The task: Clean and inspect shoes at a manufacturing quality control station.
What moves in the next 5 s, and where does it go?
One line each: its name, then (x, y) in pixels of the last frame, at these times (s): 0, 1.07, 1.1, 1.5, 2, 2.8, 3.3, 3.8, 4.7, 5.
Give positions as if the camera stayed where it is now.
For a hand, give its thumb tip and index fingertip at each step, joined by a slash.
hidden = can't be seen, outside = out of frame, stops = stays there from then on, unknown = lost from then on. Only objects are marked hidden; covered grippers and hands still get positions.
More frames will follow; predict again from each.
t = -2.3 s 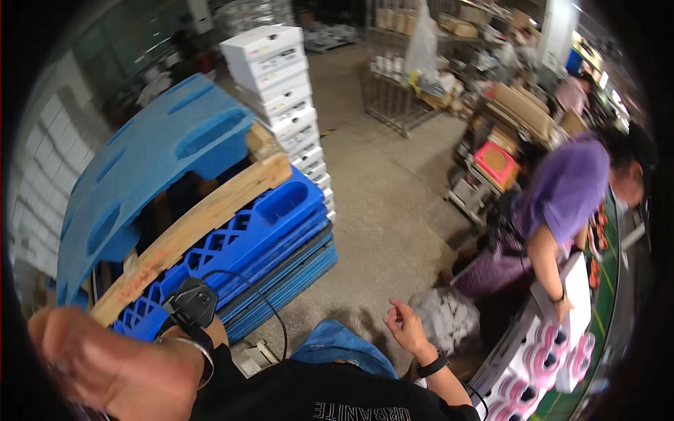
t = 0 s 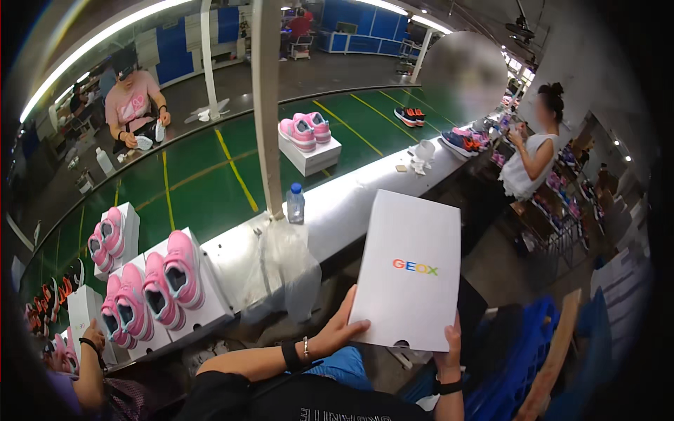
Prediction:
white shoebox base: (405, 284) (363, 199) (364, 199) (362, 187) stops
white GEOX shoebox lid: (411, 269) (358, 193) (359, 194) (362, 183) (399, 152) (396, 155) (391, 159) stops
patterned white tissue paper: hidden hidden hidden hidden (377, 175) (397, 156) (390, 167) stops
pink sneaker: hidden hidden hidden hidden hidden (379, 154) (368, 183) (365, 183) (388, 169) (395, 186)
left hand: (369, 323)/(363, 285) (351, 216)/(344, 219) (352, 216)/(344, 218) (366, 204)/(355, 210) (378, 190)/(368, 173) (400, 160)/(400, 142) (376, 209)/(370, 195) (353, 180)/(340, 183) (389, 182)/(385, 183) (395, 205)/(392, 205)
right hand: (450, 327)/(446, 297) (387, 195)/(383, 193) (388, 195)/(383, 193) (395, 185)/(389, 184) (428, 152)/(418, 153) (408, 176)/(401, 165) (394, 181)/(387, 172) (382, 198)/(381, 184) (408, 180)/(392, 196) (414, 191)/(397, 203)

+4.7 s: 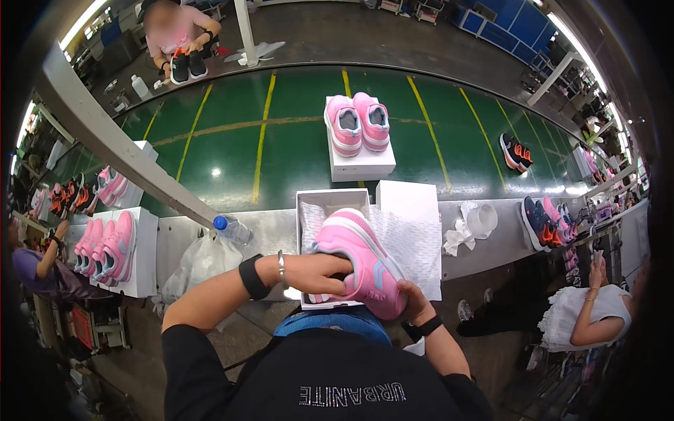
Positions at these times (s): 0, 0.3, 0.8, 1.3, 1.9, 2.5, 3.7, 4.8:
patterned white tissue paper: (384, 244) (384, 244) (384, 244) (384, 244) (358, 249) (322, 245) hidden (366, 238)
pink sneaker: (360, 263) (346, 297) (383, 305) (415, 243) (410, 236) (413, 229) stops
pink sneaker: hidden hidden (323, 241) (323, 241) (323, 241) (312, 268) (210, 295) (83, 340)
crumpled white stuffing paper: hidden hidden (304, 322) (257, 282) (268, 291) (278, 298) (204, 346) hidden
left hand: (338, 288)/(343, 278) (335, 314)/(340, 305) (253, 323)/(255, 318) (244, 261)/(240, 256) (334, 284)/(335, 279) (265, 278)/(262, 270) (188, 350)/(188, 351) (136, 342)/(146, 323)
right hand: (398, 280)/(370, 279) (379, 311)/(361, 299) (421, 318)/(406, 306) (428, 257)/(421, 248) (420, 254)/(437, 244) (318, 278)/(331, 268) (327, 274)/(334, 253) (175, 338)/(172, 331)

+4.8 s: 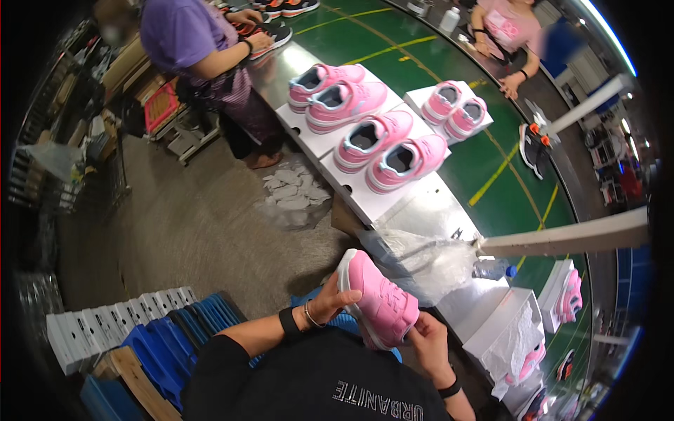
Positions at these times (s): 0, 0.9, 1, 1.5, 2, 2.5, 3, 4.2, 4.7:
patterned white tissue paper: (512, 342) (512, 342) (512, 342) (512, 342) (512, 342) (512, 342) (512, 342) (494, 353) (496, 326)
pink sneaker: (527, 363) (527, 363) (527, 363) (527, 363) (527, 363) (527, 363) (530, 366) (475, 397) (457, 391)
pink sneaker: (379, 300) (230, 266) (198, 282) (257, 291) (504, 347) (539, 367) (537, 355) (549, 341) (531, 320)
crumpled white stuffing paper: hidden (403, 261) (340, 252) hidden hidden hidden hidden hidden hidden
left hand: (357, 293)/(368, 268) (202, 278)/(198, 264) (183, 295)/(170, 282) (235, 307)/(226, 293) (467, 296)/(476, 272) (516, 364)/(515, 333) (525, 343)/(517, 331) (517, 354)/(516, 346) (503, 334)/(504, 310)
right hand: (408, 324)/(406, 312) (427, 283)/(426, 286) (374, 265)/(374, 268) (305, 241)/(306, 243) (452, 375)/(446, 332) (502, 376)/(509, 361) (519, 374)/(527, 376) (491, 391)/(488, 392) (471, 333)/(476, 323)

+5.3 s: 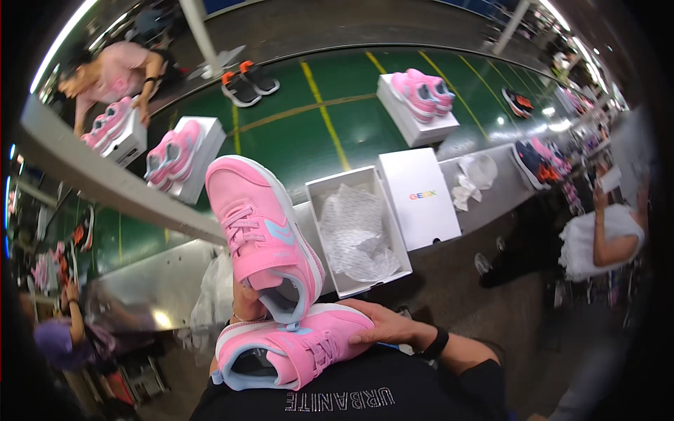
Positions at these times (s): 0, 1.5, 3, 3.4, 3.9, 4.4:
white shoebox base: (357, 232) (357, 232) (314, 257) (314, 253) (308, 248) (268, 256)
white GEOX shoebox lid: (419, 197) (405, 205) (333, 235) (333, 231) (329, 226) (317, 229)
pink sneaker: (295, 345) (279, 371) (231, 382) (231, 378) (229, 373) (252, 361)
pink sneaker: (263, 234) (222, 275) (192, 285) (194, 283) (191, 276) (200, 261)
left hand: (248, 288)/(262, 246) (203, 329)/(222, 295) (166, 332)/(186, 298) (164, 324)/(187, 292) (167, 320)/(187, 288) (195, 303)/(212, 265)
right hand: (350, 342)/(330, 308) (415, 269)/(408, 261) (350, 291)/(352, 285) (345, 293)/(349, 291) (365, 267)/(368, 267) (298, 234)/(298, 207)

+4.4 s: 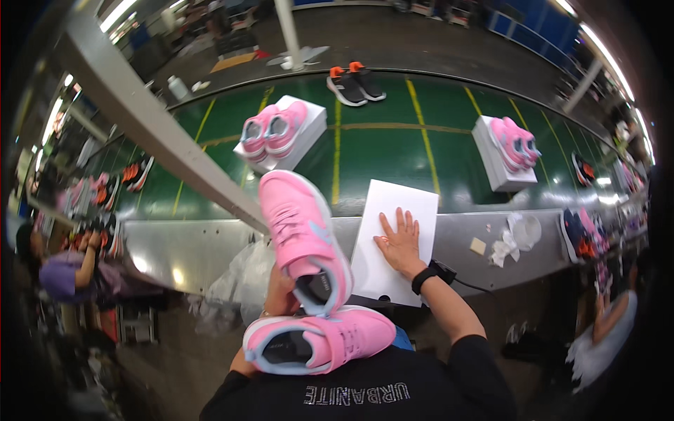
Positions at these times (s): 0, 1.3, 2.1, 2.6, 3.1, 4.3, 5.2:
white shoebox base: (393, 250) (393, 250) (379, 268) (137, 340) (145, 283) (151, 190) (167, 145)
white GEOX shoebox lid: (395, 241) (383, 258) (394, 250) (168, 317) (153, 276) (153, 184) (163, 134)
pink sneaker: (319, 341) (407, 218) (401, 262) (108, 323) (129, 261) (139, 168) (157, 117)
pink sneaker: (303, 240) (367, 223) (334, 287) (104, 333) (124, 280) (129, 183) (148, 128)
left hand: (292, 277)/(307, 246) (354, 249)/(338, 226) (349, 261)/(367, 250) (149, 325)/(176, 308) (123, 291)/(137, 281) (152, 207)/(162, 204) (150, 198)/(149, 188)
right hand: (377, 241)/(384, 217) (372, 230)/(338, 222) (445, 272)/(435, 264) (240, 316)/(243, 304) (168, 264)/(180, 262) (184, 201)/(191, 194) (185, 141)/(195, 140)

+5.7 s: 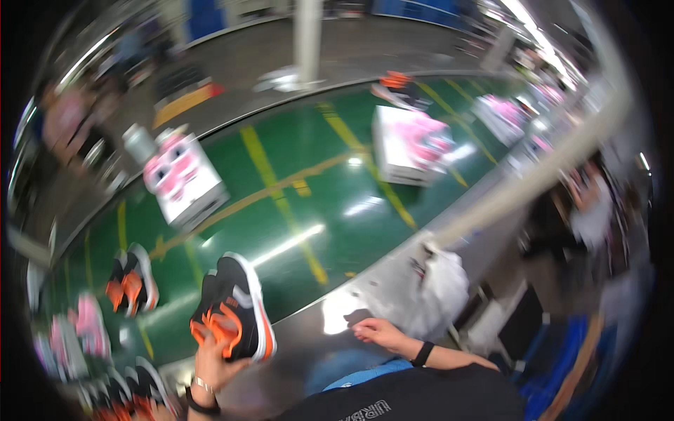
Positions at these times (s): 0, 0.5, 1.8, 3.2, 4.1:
black and orange sneaker: (211, 307) (436, 339) (492, 212) (479, 227) (486, 228)
black and orange sneaker: (244, 307) (459, 345) (504, 213) (503, 210) (514, 207)
left hand: (249, 362)/(234, 339) (432, 399)/(432, 371) (505, 247)/(501, 233) (483, 247)/(478, 243) (482, 246)/(474, 227)
right hand: (356, 328)/(351, 328) (459, 337)/(452, 337) (560, 200)/(557, 191) (508, 214)/(500, 218) (519, 219)/(514, 201)

